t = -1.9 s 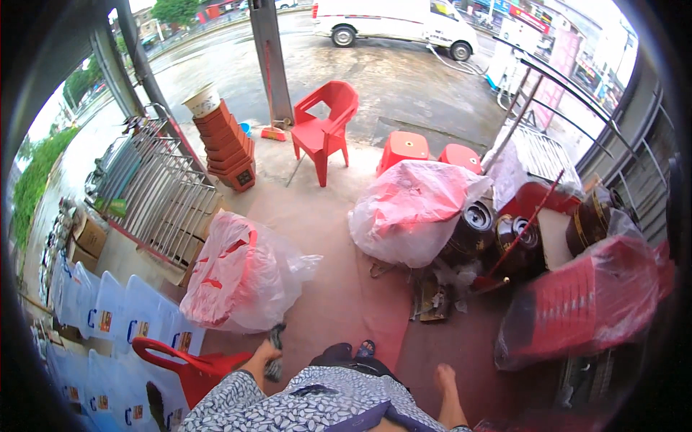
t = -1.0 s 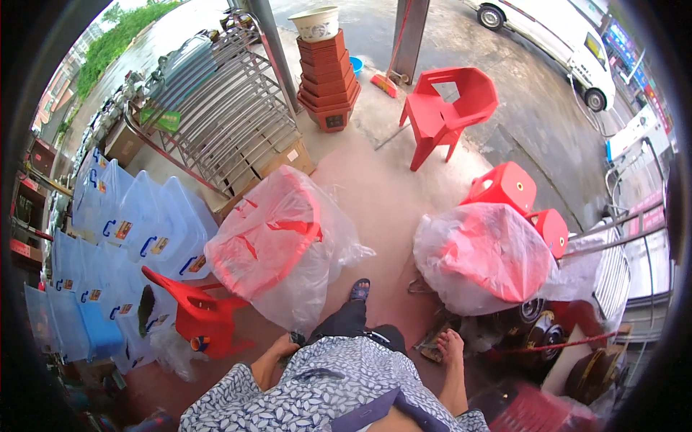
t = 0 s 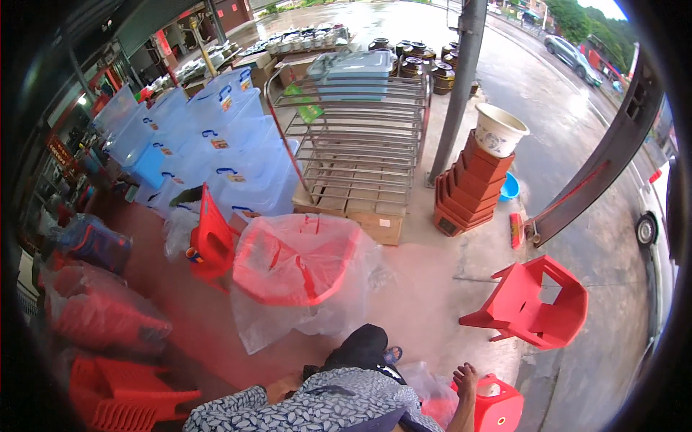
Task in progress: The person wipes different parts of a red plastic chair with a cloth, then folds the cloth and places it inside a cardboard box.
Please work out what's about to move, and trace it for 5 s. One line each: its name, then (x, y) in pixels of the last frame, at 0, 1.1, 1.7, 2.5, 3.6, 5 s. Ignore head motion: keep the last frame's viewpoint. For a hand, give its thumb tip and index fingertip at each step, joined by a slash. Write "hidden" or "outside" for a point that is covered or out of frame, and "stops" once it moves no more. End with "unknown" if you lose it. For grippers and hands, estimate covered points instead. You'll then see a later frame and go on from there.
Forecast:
dark grey cloth: hidden (392, 241) (469, 273) (519, 303) hidden hidden
left hand: (300, 388)/(298, 381) (411, 241)/(413, 233) (499, 263)/(495, 255) (408, 254)/(405, 259) (491, 225)/(491, 229) (452, 125)/(455, 128)
right hand: (466, 366)/(465, 363) (450, 386)/(445, 385) (510, 345)/(506, 345) (518, 319)/(514, 321) (560, 203)/(558, 208) (491, 108)/(489, 114)

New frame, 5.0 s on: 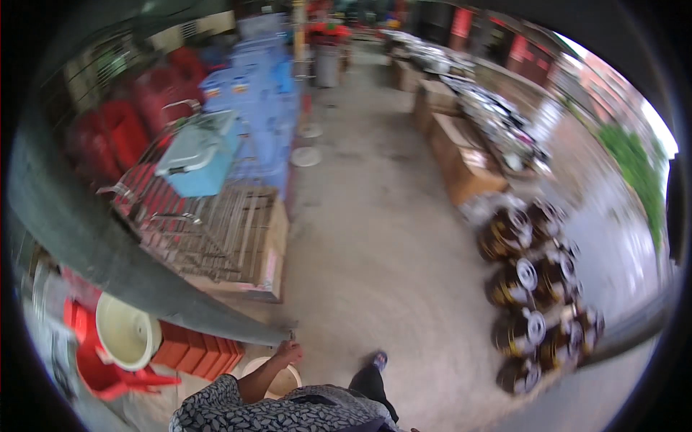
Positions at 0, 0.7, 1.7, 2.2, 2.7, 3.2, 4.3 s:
pale green cloth strip bundle: (208, 124) (198, 138) (318, 101) (414, 88) (409, 72) (400, 71) (415, 72)
left hand: (303, 345)/(304, 351) (206, 138)/(198, 154) (318, 108)/(312, 105) (411, 87)/(408, 88) (409, 72)/(405, 72) (404, 71)/(402, 73) (413, 71)/(412, 71)
right hand: (416, 428)/(414, 425) (435, 239)/(434, 241) (425, 168)/(423, 171) (415, 91)/(411, 93) (407, 75)/(406, 77) (404, 78)/(401, 76) (436, 95)/(440, 95)

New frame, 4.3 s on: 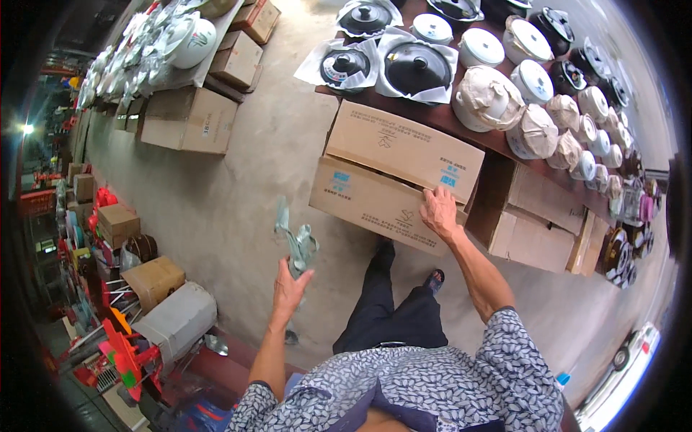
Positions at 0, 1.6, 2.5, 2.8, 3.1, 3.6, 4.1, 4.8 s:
cardboard box with blue logos: (396, 173) (418, 208) (472, 316) (472, 316) hidden hidden hidden hidden
left hand: (309, 271)/(293, 260) (333, 204)/(334, 198) (405, 278)/(400, 279) (444, 292)/(442, 289) (499, 292)/(495, 290) (524, 337)/(520, 334) (528, 338)/(525, 335) (588, 346)/(586, 344)
right hand: (426, 210)/(426, 193) (431, 277)/(435, 264) unknown

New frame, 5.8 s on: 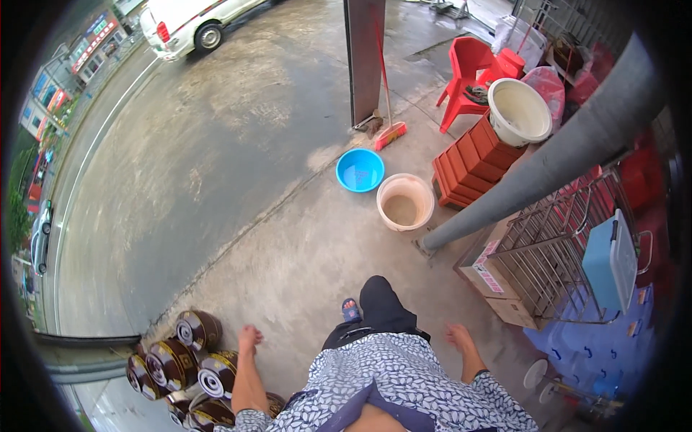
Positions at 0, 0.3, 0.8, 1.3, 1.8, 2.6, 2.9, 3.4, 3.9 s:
left hand: (251, 326)/(254, 328) (260, 269)/(263, 271) (278, 244)/(278, 246) (287, 146)/(287, 151) (337, 130)/(335, 134) (422, 80)/(420, 84) (444, 77)/(440, 81) (454, 86)/(451, 89) (477, 95)/(474, 98)
right hand: (447, 325)/(445, 324) (443, 298)/(442, 299) (424, 228)/(424, 229) (422, 185)/(425, 187) (439, 109)/(440, 111) (513, 91)/(515, 94) (564, 60)/(564, 57) (586, 50)/(592, 52) (610, 76)/(614, 79)

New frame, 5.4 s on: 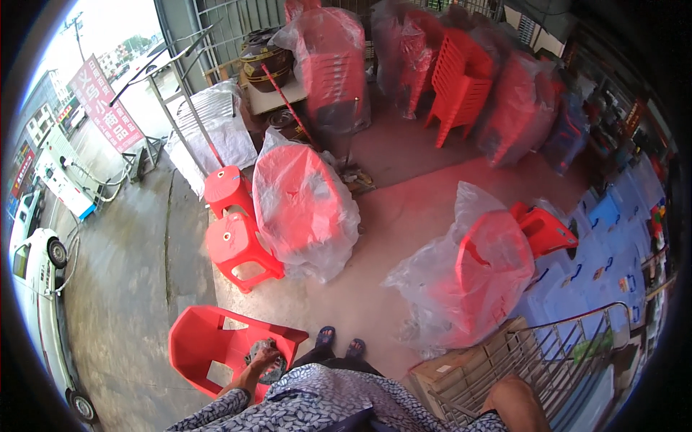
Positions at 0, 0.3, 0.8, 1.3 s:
left hand: (279, 353)/(280, 356) (281, 358)/(282, 362) (296, 382)/(301, 385) (310, 409)/(316, 409)
right hand: (575, 388)/(574, 373) (582, 392)/(578, 379) (455, 291)/(450, 292) (369, 298)/(369, 294)

